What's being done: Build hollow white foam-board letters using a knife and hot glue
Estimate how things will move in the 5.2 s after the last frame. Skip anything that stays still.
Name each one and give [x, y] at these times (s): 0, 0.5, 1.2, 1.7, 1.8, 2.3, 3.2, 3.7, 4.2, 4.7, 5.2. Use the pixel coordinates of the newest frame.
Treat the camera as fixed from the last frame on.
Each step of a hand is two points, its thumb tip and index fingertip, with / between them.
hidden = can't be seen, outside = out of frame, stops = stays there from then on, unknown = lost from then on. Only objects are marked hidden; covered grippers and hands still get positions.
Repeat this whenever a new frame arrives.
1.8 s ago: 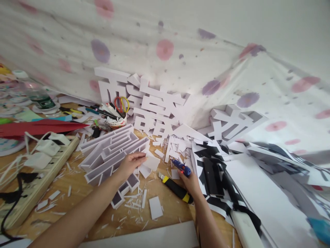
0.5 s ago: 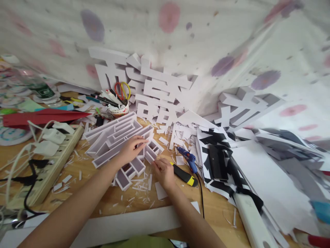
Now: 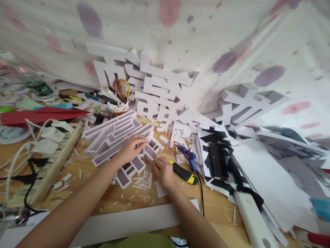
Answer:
left hand: [146, 143]/[150, 142] [149, 149]/[150, 144] [148, 149]/[151, 144] [148, 147]/[150, 143] [148, 147]/[150, 143] [148, 149]/[150, 143] stops

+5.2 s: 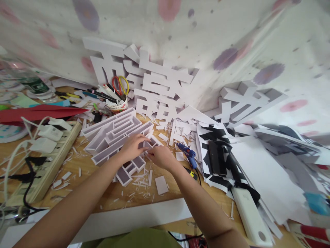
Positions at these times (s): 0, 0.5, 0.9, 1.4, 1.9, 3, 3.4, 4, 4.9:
black smartphone: [217, 158] [217, 158] [217, 158] [217, 158] [217, 158] [216, 156] [217, 155] [217, 157] [209, 150]
right hand: [149, 154]/[150, 159] [149, 154]/[150, 157] [149, 154]/[150, 158] [148, 154]/[149, 158] [148, 155]/[150, 157] [212, 166]/[216, 160] [216, 165]/[219, 159] [214, 168]/[217, 162] [206, 155]/[215, 148]

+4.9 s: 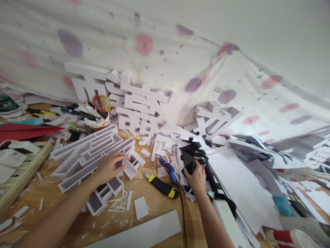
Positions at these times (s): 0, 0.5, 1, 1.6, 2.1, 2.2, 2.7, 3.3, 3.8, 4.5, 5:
small white foam wall piece: [130, 169] [130, 169] [130, 169] [130, 169] [130, 169] [130, 169] [130, 169] [130, 169] [129, 170] [122, 176] [120, 177]
long white foam-board strip: [129, 237] [129, 237] [129, 237] [129, 237] [129, 237] [129, 237] [129, 237] [129, 237] [129, 237] [129, 237] outside
left hand: [126, 164]/[129, 159] [125, 164]/[129, 159] [126, 164]/[129, 159] [126, 164]/[129, 160] [126, 164]/[129, 160] [126, 163]/[129, 159] [110, 168]/[110, 158] [107, 170]/[106, 155] [105, 170]/[109, 154] [100, 167]/[109, 154] [99, 168]/[109, 156]
right hand: [186, 168]/[194, 160] [189, 171]/[193, 164] [187, 167]/[192, 159] [188, 173]/[190, 164] [192, 172]/[194, 166] [191, 173]/[192, 167] [194, 174]/[195, 168] [198, 178]/[200, 173] [197, 177]/[200, 172] [157, 202]/[154, 201] outside/[126, 229]

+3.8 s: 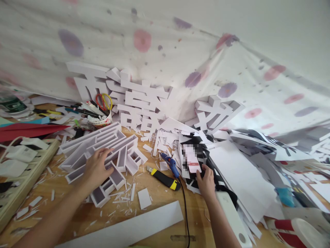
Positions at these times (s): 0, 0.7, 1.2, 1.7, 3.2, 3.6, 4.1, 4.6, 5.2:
hollow white foam-board character: [101, 158] [104, 157] [103, 157] [100, 158] [95, 162] stops
small white foam wall piece: [132, 164] [125, 169] [124, 171] [117, 176] [107, 186] stops
long white foam-board strip: [121, 231] [121, 231] [105, 243] [102, 245] [129, 216] [125, 223] [164, 224] [180, 224] [177, 204]
left hand: [110, 164]/[112, 149] [105, 161]/[112, 149] [104, 162]/[113, 151] [99, 164]/[109, 153] [89, 175]/[99, 170] [68, 190]/[83, 180] [103, 206]/[112, 199] [107, 206]/[113, 198] [94, 191]/[101, 183]
right hand: [199, 170]/[201, 166] [159, 193]/[157, 192] outside/[131, 218] [135, 242]/[135, 214] [148, 203]/[147, 206] [147, 202]/[146, 204] [173, 201]/[173, 200] [138, 201]/[138, 201] [137, 193]/[138, 194]

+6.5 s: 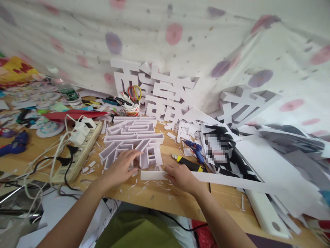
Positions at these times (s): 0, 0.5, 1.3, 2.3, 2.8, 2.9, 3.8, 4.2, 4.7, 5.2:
long white foam-board strip: [210, 178] [212, 184] [212, 188] stops
left hand: [136, 165]/[143, 154] [139, 157]/[144, 149] [140, 155]/[144, 149] [136, 150]/[139, 144] [136, 151]/[139, 145] [136, 151]/[140, 146] [136, 152]/[141, 147] [137, 162]/[141, 148] [144, 164]/[143, 148] [144, 165]/[143, 149]
right hand: [167, 174]/[166, 175] [161, 173]/[166, 171] [153, 154]/[155, 156] [140, 155]/[143, 160] [140, 155]/[142, 158] [141, 155]/[142, 158] [142, 157]/[141, 159] [142, 153]/[143, 158] [155, 152]/[155, 158] [155, 153]/[154, 159]

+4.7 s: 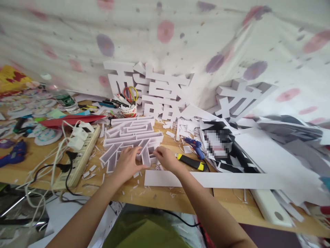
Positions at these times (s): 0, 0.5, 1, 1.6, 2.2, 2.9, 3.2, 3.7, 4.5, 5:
small white foam rectangle: hidden hidden hidden [172, 168] [153, 166] [149, 166] stops
left hand: [145, 165]/[142, 149] [144, 166]/[142, 150] [138, 155]/[139, 151] [138, 153]/[139, 150] [140, 159]/[143, 158] [141, 167]/[144, 164] [143, 167]/[145, 164] [147, 165]/[148, 164] stops
right hand: [155, 152]/[156, 158] [155, 153]/[155, 159] [167, 187]/[167, 173] [175, 171]/[175, 166] [158, 167]/[157, 167] [156, 166]/[153, 166] stops

